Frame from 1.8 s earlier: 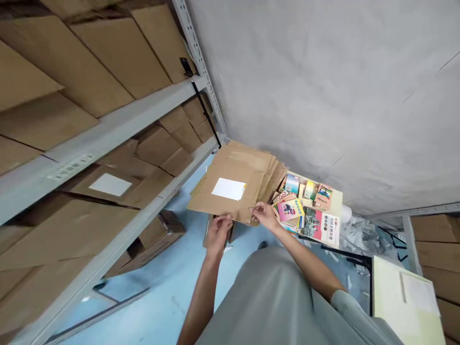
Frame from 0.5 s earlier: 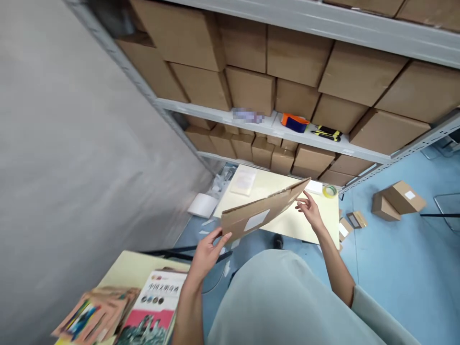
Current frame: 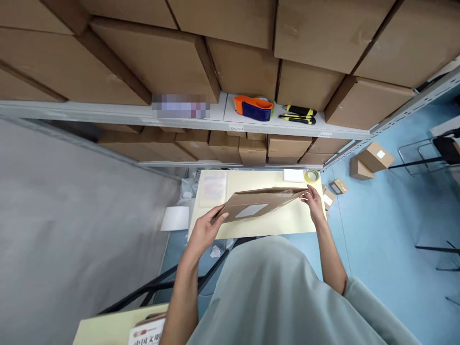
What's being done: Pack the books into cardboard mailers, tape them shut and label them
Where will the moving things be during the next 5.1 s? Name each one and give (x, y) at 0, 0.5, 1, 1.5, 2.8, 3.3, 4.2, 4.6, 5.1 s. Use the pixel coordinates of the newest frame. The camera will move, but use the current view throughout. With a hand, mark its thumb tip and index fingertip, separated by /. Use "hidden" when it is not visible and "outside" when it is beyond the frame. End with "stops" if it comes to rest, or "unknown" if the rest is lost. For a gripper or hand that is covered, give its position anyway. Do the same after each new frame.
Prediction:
brown cardboard box with white label: (257, 203) (262, 198) (265, 201) (263, 198) (262, 199) (262, 199) (263, 205) (265, 207) (273, 205)
left hand: (230, 214)/(228, 208) (233, 205)/(235, 204) (233, 194)/(236, 194) (233, 205)/(232, 206) (245, 208)/(231, 190) (246, 201)/(239, 178) (249, 193)/(242, 184) (254, 194)/(248, 186) (264, 196)/(259, 190)
right hand: (305, 193)/(306, 185) (296, 204)/(301, 194) (289, 215)/(292, 204) (290, 207)/(288, 196) (286, 204)/(289, 196) (284, 199)/(287, 178) (279, 189)/(286, 183) (284, 196)/(290, 191) (292, 192)/(294, 191)

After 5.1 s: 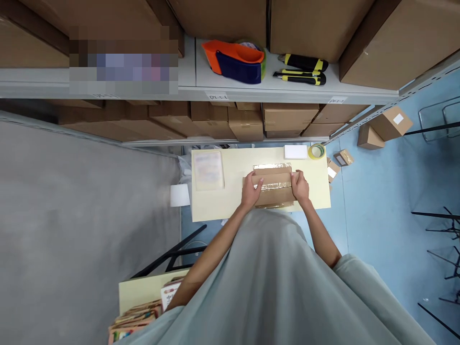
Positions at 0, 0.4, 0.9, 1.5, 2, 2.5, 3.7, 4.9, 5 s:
brown cardboard box with white label: (272, 187) (275, 186) (275, 187) (276, 186) (270, 190) (271, 191) (278, 187) (276, 193) (275, 196)
orange and blue tape dispenser: (234, 61) (234, 61) (234, 61) (234, 61) (234, 61) (232, 57) (243, 54) (289, 192) (289, 194)
left hand: (262, 179)/(256, 171) (261, 178)/(256, 173) (260, 179)/(255, 175) (259, 179)/(254, 175) (259, 179)/(254, 174) (261, 179)/(256, 174) (260, 178)/(255, 174) (262, 180)/(259, 175) (264, 184)/(266, 180)
right hand: (292, 173)/(295, 171) (293, 173)/(294, 173) (293, 174)/(294, 175) (292, 175)/(293, 175) (292, 173)/(296, 169) (226, 67)/(242, 50) (237, 73)/(250, 75) (289, 200)/(292, 199) (288, 203)/(292, 201)

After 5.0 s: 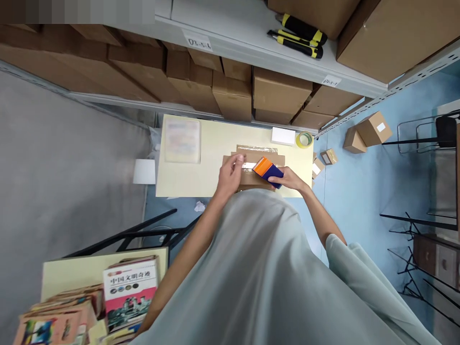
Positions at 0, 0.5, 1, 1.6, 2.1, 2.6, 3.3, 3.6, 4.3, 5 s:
orange and blue tape dispenser: (269, 172) (268, 180) (269, 183) (274, 187) (274, 191) (277, 191) (280, 190) (281, 193) (277, 173) (265, 166)
left hand: (242, 157)/(246, 156) (249, 186)/(249, 176) (245, 189)/(250, 184) (242, 198)/(250, 195) (244, 199)/(247, 198) (250, 204)/(251, 198) (245, 202)/(249, 204) (240, 201)/(245, 203) (216, 171)/(214, 175) (215, 164)/(216, 169)
right hand: (266, 180)/(271, 182) (263, 196)/(275, 189) (265, 202)/(277, 192) (269, 205)/(280, 198) (270, 211)/(281, 202) (272, 211)/(283, 202) (277, 204)/(286, 200) (278, 207)/(288, 202) (271, 181)/(284, 180) (258, 171)/(280, 175)

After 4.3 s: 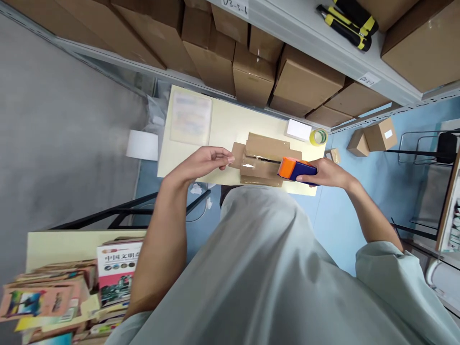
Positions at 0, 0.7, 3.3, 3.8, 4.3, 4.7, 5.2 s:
orange and blue tape dispenser: (298, 171) (286, 161) hidden (339, 177) stops
left hand: (239, 161)/(233, 163) (234, 152)/(232, 157) (282, 182)/(272, 145) stops
right hand: (294, 179)/(303, 178) (282, 167)/(301, 173) unknown

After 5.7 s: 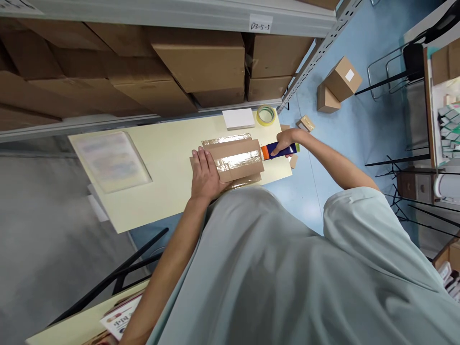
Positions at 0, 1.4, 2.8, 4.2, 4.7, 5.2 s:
brown cardboard box with white label: (233, 162) (233, 162) (233, 162) (230, 163) (230, 162) (213, 169)
orange and blue tape dispenser: (280, 149) outside outside stops
left hand: (239, 179)/(209, 150) (231, 178)/(209, 151) (238, 180)/(210, 151) (204, 164)/(193, 158) (218, 164)/(191, 156) (192, 173)/(183, 167)
right hand: (268, 162)/(284, 157) outside (241, 167)/(238, 152) (254, 152)/(259, 137) (234, 156)/(253, 136) (225, 163)/(239, 142)

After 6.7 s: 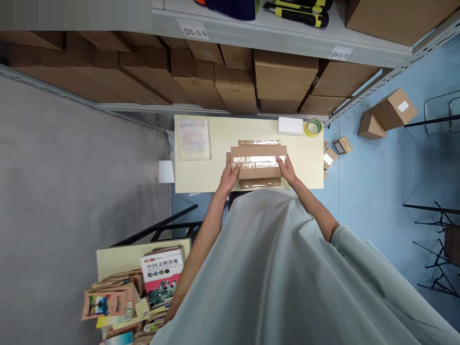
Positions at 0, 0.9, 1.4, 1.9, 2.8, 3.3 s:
brown cardboard box with white label: (259, 163) (267, 160) (263, 162) (256, 164) (255, 153) (254, 153)
right hand: (277, 155)/(278, 146) (295, 156)/(289, 155) (285, 156)/(282, 149) (290, 156)/(286, 153) (279, 170)/(281, 163) (282, 152)/(281, 148)

